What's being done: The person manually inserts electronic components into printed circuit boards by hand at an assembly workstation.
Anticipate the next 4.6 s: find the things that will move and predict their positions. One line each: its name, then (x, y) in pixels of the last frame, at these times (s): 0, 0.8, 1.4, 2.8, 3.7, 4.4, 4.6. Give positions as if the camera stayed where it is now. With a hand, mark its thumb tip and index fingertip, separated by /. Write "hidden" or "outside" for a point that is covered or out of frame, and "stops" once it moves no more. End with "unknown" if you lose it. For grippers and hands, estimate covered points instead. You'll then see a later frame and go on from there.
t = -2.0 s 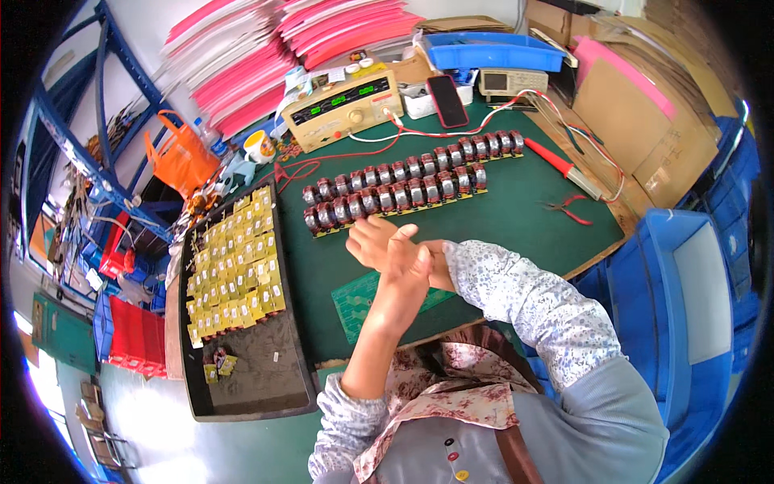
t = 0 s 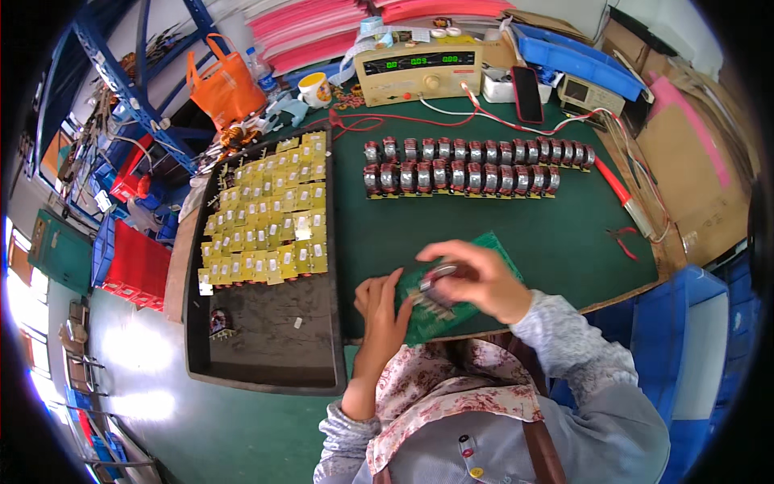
green printed circuit board: (460, 288) (450, 296) (445, 288) (445, 278) (446, 283) stops
toroidal inductor on yellow base: (443, 286) (504, 270) (497, 273) (566, 178) stops
toroidal inductor on yellow base: (221, 324) (221, 324) (221, 324) (216, 323) (504, 257) (497, 277) (498, 274)
left hand: (404, 304)/(394, 275) (412, 328)/(427, 317) (429, 319)/(430, 301) (422, 315)/(414, 297) (416, 312)/(418, 298) (430, 318)/(426, 302) (428, 317)/(425, 300)
right hand: (434, 290)/(423, 268) (498, 265)/(500, 251) (492, 295)/(486, 256) (223, 334)/(215, 318) (502, 241)/(495, 242) (491, 268)/(496, 256) (487, 288)/(490, 259)

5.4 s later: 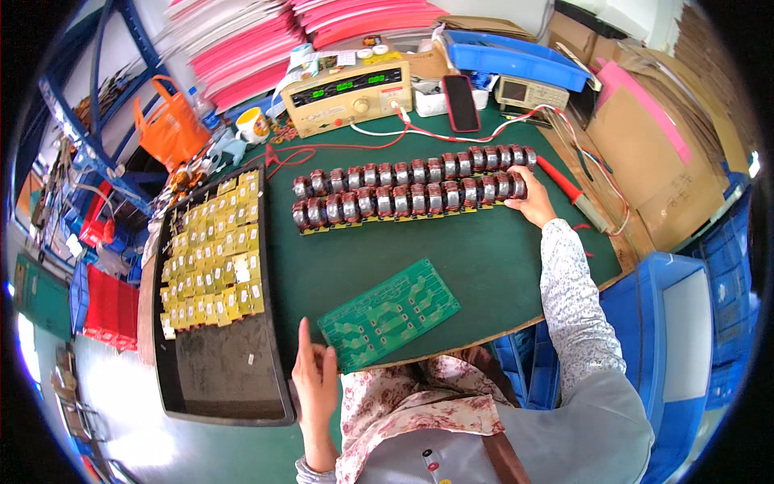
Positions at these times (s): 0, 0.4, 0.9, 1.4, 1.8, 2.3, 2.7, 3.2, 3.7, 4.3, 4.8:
green printed circuit board: (389, 315) (389, 315) (389, 315) (389, 315) (389, 315) (386, 315) (363, 341) (375, 355) (382, 342) (382, 345) (379, 348)
toroidal inductor on yellow base: hidden hidden hidden hidden hidden (257, 303) (257, 303) (257, 286) (466, 277) (444, 303) (419, 321)
left hand: (327, 351)/(302, 319) (369, 237)/(361, 209) (382, 222)/(374, 198) (378, 262)/(380, 231) (358, 257)/(354, 221) (357, 391)/(377, 397) (322, 381)/(357, 379) (356, 398)/(368, 386) (329, 375)/(364, 363) (345, 372)/(354, 353) (354, 371)/(360, 353)
right hand: (507, 203)/(511, 171) (466, 256)/(471, 235) (367, 394)/(377, 387) (415, 302)/(413, 296) (405, 365)/(394, 366) (418, 281)/(413, 264) (287, 316)/(270, 287) (266, 294)/(255, 266) (461, 276)/(480, 266) (436, 296)/(435, 292) (414, 315)/(414, 303)

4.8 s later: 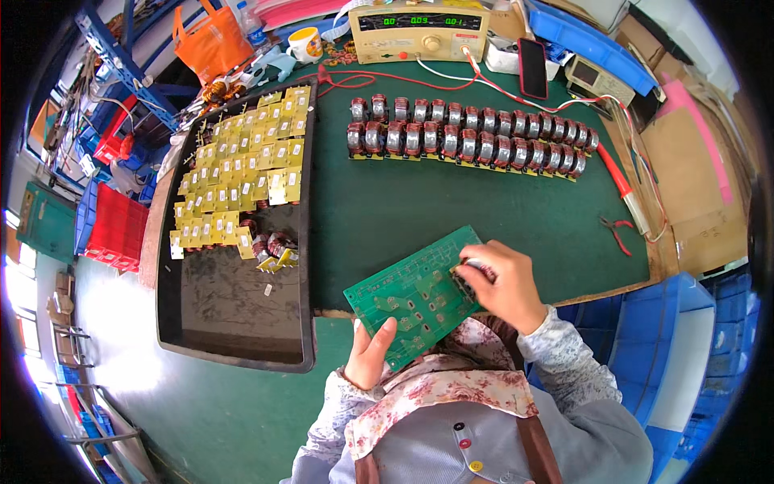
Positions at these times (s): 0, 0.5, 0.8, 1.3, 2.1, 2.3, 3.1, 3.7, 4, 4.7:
green printed circuit board: (418, 298) (426, 273) (502, 214) (502, 214) (449, 291) (438, 294) (406, 285) (408, 290) (406, 289) (408, 279)
toroidal inductor on yellow base: (474, 276) (490, 268) (534, 248) (590, 170) stops
toroidal inductor on yellow base: (282, 248) (282, 248) (282, 248) (282, 248) (282, 248) (286, 242) (474, 240) (469, 261) (452, 269) (616, 185)
left hand: (391, 320)/(398, 300) (386, 306)/(388, 279) (413, 289)/(422, 267) (445, 237)/(445, 201) (406, 329)/(387, 293) (377, 349)/(374, 332) (359, 330)/(360, 302) (376, 315)/(388, 303) (380, 316)/(390, 300) (361, 307)/(370, 299)
right hand: (466, 268)/(469, 255) (478, 295)/(483, 247) (522, 265)/(537, 222) (577, 182)/(589, 154) (302, 270)/(289, 254) (291, 243)/(279, 232) (464, 238)/(459, 229) (458, 252)/(458, 250) (441, 267)/(445, 255) (595, 191)/(620, 170)

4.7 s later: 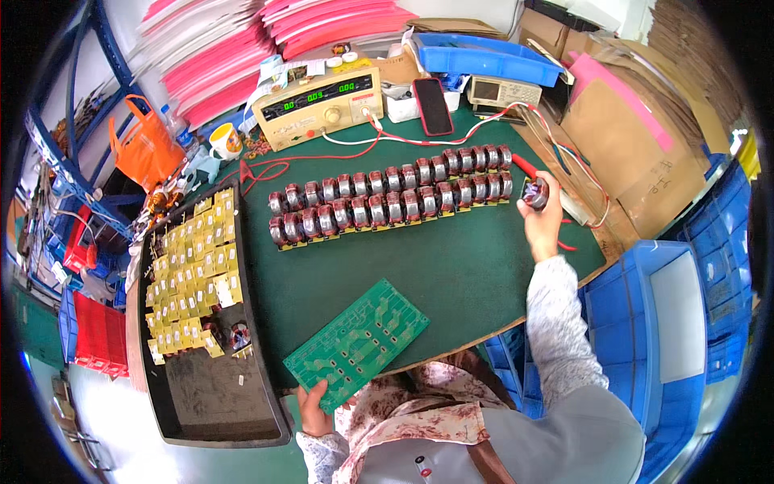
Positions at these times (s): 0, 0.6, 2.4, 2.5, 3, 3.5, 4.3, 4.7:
green printed circuit board: (357, 345) (360, 342) (344, 358) (346, 355) (353, 341) (360, 337) (350, 356) (355, 344)
toroidal inductor on yellow base: (535, 192) (519, 184) stops
toroidal inductor on yellow base: (241, 338) (241, 338) (381, 334) (387, 332) (548, 186) (532, 183) (522, 189) (522, 189)
toroidal inductor on yellow base: (213, 344) (213, 344) (213, 344) (213, 344) (213, 344) (213, 344) (233, 344) (442, 280)
right hand: (515, 206)/(534, 176) (457, 210)/(449, 180) (378, 346)/(368, 320) (385, 356)/(369, 320) (529, 198)/(543, 172) (522, 190)/(521, 152) (250, 351)/(241, 332) (443, 294)/(445, 274)

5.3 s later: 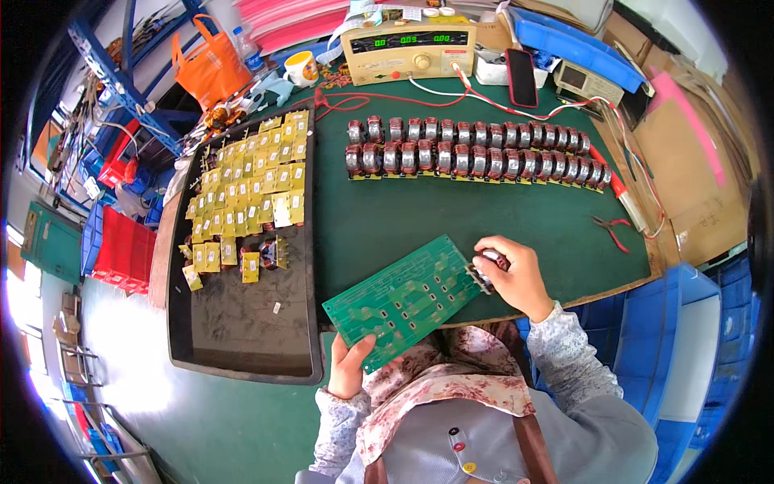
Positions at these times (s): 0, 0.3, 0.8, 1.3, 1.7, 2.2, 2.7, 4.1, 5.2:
green printed circuit board: (405, 301) (399, 304) (396, 305) (397, 307) (397, 309) (396, 302) (406, 302) (423, 296) (417, 292)
toroidal inductor on yellow base: (487, 269) (455, 273) (457, 277) (458, 274) (448, 285) (447, 281) (352, 189) (346, 193) (346, 193)
toroidal inductor on yellow base: (273, 253) (273, 253) (273, 253) (273, 253) (273, 253) (273, 253) (273, 253) (486, 276) (473, 273)
left hand: (367, 336)/(378, 325) (370, 336)/(377, 322) (371, 333)/(378, 320) (376, 336)/(382, 318) (376, 335)/(382, 318) (361, 328)/(373, 317) (375, 321)/(382, 314) (394, 326)/(407, 316) (383, 318)/(392, 308)
right hand: (475, 264)/(478, 250) (449, 262)/(446, 259) (448, 270)/(450, 264) (453, 262)/(451, 264) (438, 278)/(439, 267) (450, 308)/(436, 257) (350, 209)/(346, 175) (484, 258)/(477, 260) (464, 304)/(457, 249)

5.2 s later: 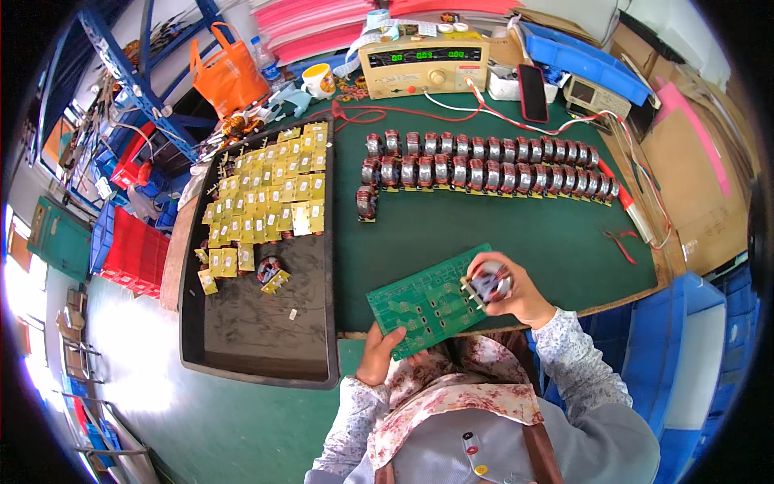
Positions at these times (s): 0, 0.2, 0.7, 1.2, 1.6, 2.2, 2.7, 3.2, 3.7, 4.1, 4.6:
green printed circuit board: (433, 301) (435, 308) (436, 308) (453, 295) (449, 293) (434, 307) (436, 309) (430, 307) (436, 307) (435, 309) (457, 291)
toroidal inductor on yellow base: (489, 283) (432, 226) (384, 202) stops
toroidal inductor on yellow base: (272, 275) (272, 275) (272, 275) (272, 280) (276, 301) (495, 290) (478, 293) (461, 297) (416, 212) (404, 203) (410, 204)
right hand: (479, 313)/(474, 260) (422, 252)/(425, 208) (387, 223)/(381, 182) (270, 281)/(276, 268) (293, 310)/(292, 293) (488, 281)/(489, 279) (464, 295)/(474, 278) (460, 325)/(449, 285) (414, 227)/(412, 197) (401, 217)/(395, 181) (252, 265)/(237, 258)

